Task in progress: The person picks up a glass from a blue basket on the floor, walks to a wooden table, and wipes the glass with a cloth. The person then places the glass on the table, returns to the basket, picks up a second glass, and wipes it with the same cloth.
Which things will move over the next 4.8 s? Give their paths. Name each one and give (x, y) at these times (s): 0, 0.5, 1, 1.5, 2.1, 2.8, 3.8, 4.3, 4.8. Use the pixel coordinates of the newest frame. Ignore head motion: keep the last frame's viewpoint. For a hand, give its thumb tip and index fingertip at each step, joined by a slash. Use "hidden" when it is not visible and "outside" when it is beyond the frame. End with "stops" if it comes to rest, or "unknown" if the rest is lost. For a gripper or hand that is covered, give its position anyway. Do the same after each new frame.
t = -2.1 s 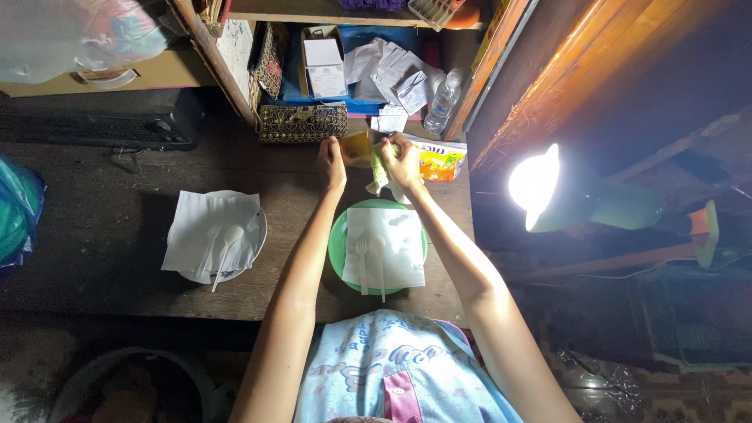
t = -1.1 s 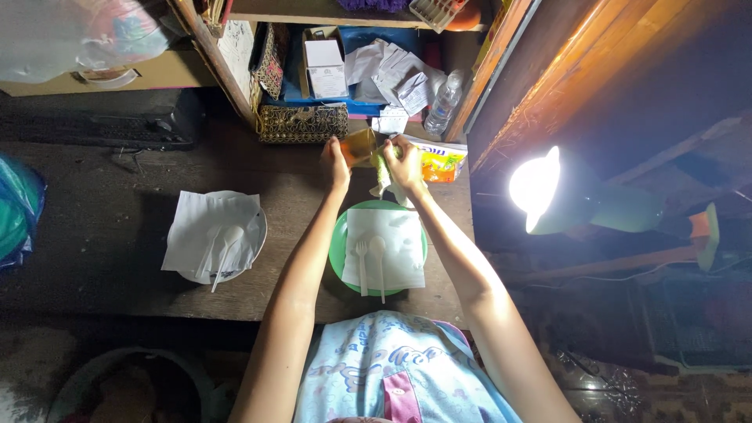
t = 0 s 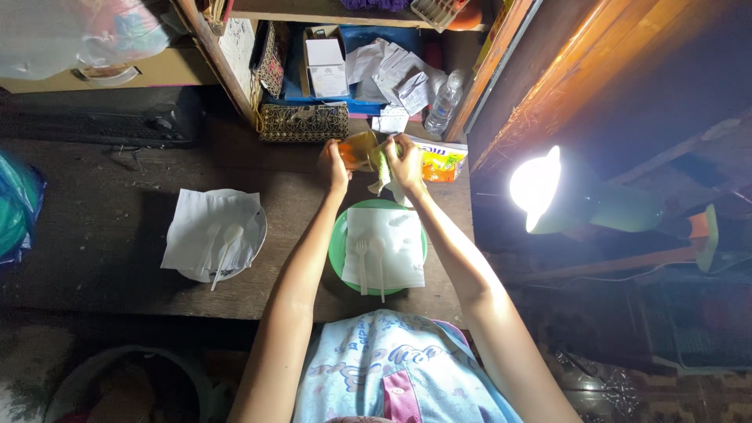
light green cloth: (384, 170) (382, 172) (389, 163) (385, 170) (380, 166) (387, 166) (392, 162) (388, 166) (395, 157)
left hand: (332, 137)/(345, 143) (333, 137)/(338, 145) (344, 146)/(350, 152) (329, 134)/(341, 141) (333, 141)/(339, 149) (333, 132)/(343, 137) (345, 142)/(354, 148) (339, 139)/(345, 145) (350, 142)/(357, 152)
right hand: (387, 140)/(387, 146) (386, 143)/(386, 146) (391, 131)/(390, 138) (386, 141)/(386, 146) (384, 136)/(382, 140) (390, 134)/(389, 139) (396, 129)/(395, 135) (388, 137)/(388, 144) (402, 121)/(399, 127)

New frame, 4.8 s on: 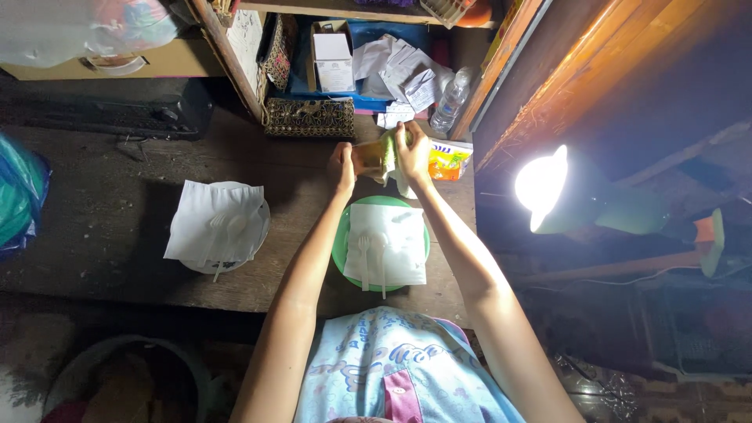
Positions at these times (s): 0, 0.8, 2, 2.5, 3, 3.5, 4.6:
left hand: (347, 144)/(354, 154) (342, 138)/(348, 144) (337, 141)/(342, 146) (346, 146)/(352, 152) (338, 137)/(348, 139) (341, 145)/(348, 152) (335, 137)/(343, 142)
right hand: (401, 125)/(397, 130) (387, 147)/(388, 151) (388, 147)/(388, 151) (399, 130)/(396, 137) (391, 141)/(391, 147) (390, 136)/(389, 141) (386, 143)/(387, 146)

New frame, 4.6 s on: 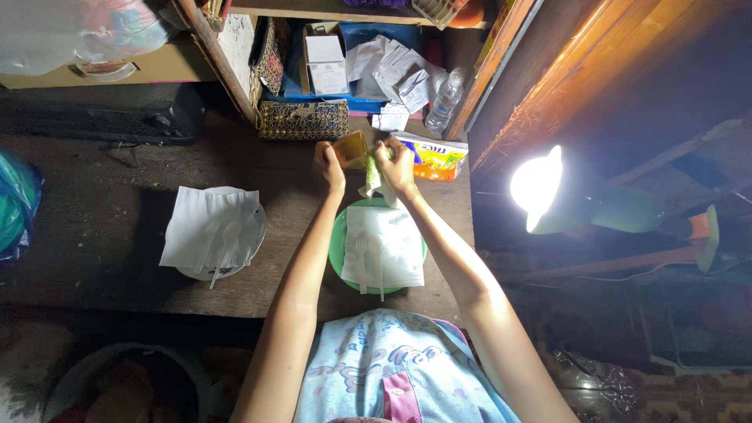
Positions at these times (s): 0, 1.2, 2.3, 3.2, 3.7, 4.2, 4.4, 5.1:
amber drinking glass: (350, 149) (352, 151) (349, 156) (282, 197) (267, 195) (285, 168) (286, 161) (324, 179)
light green cloth: (376, 173) (378, 176) (378, 179) (342, 181) (321, 198) (264, 172) stops
left hand: (327, 141)/(334, 146) (329, 149)/(339, 153) (327, 152)/(336, 154) (266, 192)/(273, 193) (251, 189)/(263, 189) (277, 158)/(287, 155) (288, 156)/(290, 158) (335, 175)/(332, 173)
right hand: (376, 146)/(377, 148) (378, 145)/(379, 151) (376, 145)/(377, 151) (341, 150)/(348, 147) (319, 164)/(324, 162) (321, 158)/(320, 164) (325, 154)/(324, 157) (356, 174)/(359, 175)

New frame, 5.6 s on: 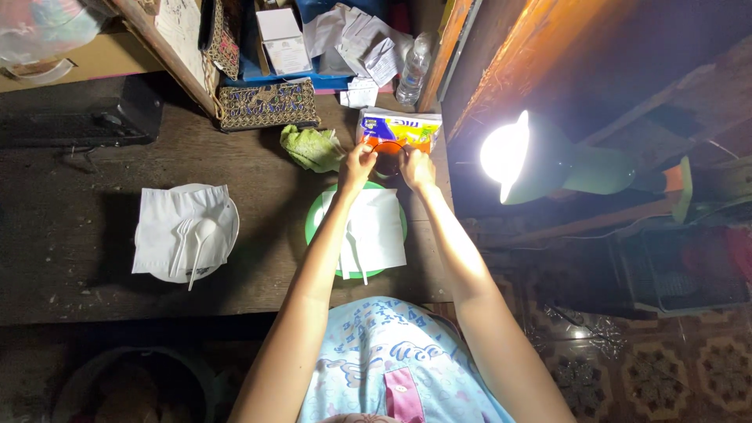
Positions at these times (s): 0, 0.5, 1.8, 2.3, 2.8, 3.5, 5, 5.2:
amber drinking glass: (387, 157) (384, 159) (369, 297) (369, 297) (369, 297) (369, 297) hidden hidden
left hand: (374, 153)/(371, 150) (375, 157)/(368, 155) (388, 313)/(372, 285) (410, 342)/(391, 316) (423, 363)/(410, 336) (470, 376)/(462, 349) (516, 422)/(502, 394) outside/(508, 411)
right hand: (399, 149)/(399, 150) (398, 146)/(398, 152) (403, 310)/(420, 284) (424, 338)/(441, 314) (448, 360)/(468, 336) (495, 369)/(506, 344) (556, 412)/(562, 384) outside/(580, 404)

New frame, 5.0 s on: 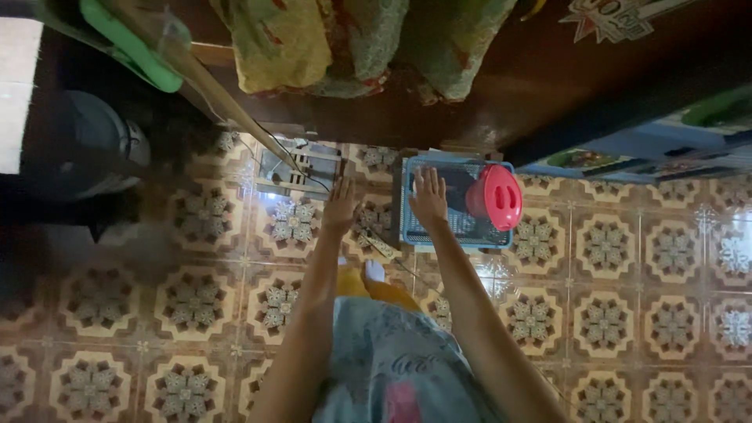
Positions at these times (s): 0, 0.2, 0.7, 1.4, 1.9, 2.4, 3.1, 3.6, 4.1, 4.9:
clear drinking glass: hidden hidden hidden hidden hidden hidden (432, 261) (414, 266) (383, 287) (282, 322)
left hand: (365, 203)/(354, 178) (373, 225)/(365, 197) (389, 248)/(380, 222) (402, 276)/(394, 263) (408, 272)/(402, 264) (409, 269)/(402, 261) (417, 267)/(409, 264) (411, 274)/(403, 272) (371, 293)/(371, 308) (277, 330)/(278, 336)
right hand: (410, 194)/(417, 167) (422, 211)/(432, 183) (433, 242)/(443, 215) (453, 282)/(453, 269) (444, 271)/(449, 262) (450, 263)/(455, 255) (439, 266)/(439, 267) (423, 261)/(430, 262) (393, 274)/(392, 269) (283, 320)/(299, 309)

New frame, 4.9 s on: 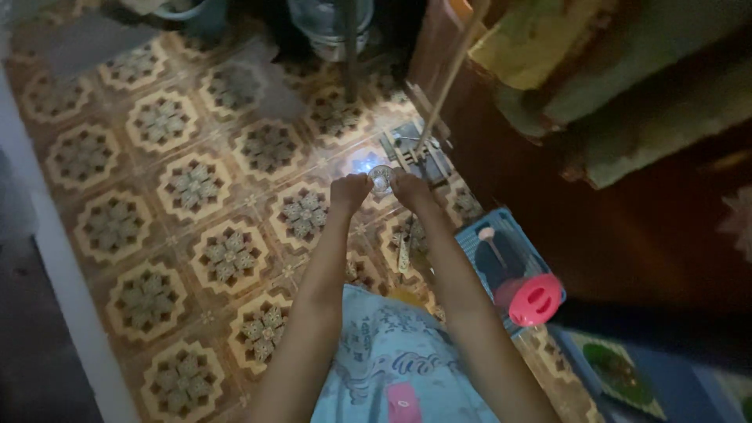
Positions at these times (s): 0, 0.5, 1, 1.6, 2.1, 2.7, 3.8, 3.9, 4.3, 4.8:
clear drinking glass: (381, 180) (356, 149) (337, 83) (325, 7) outside outside outside outside outside outside
left hand: (371, 180)/(361, 186) (345, 150)/(335, 158) (325, 83)/(318, 90) outside/(309, 10) outside outside outside outside outside outside
right hand: (390, 176)/(398, 187) (370, 146)/(370, 143) (349, 76)/(357, 80) (343, 16)/outside outside outside outside outside outside outside

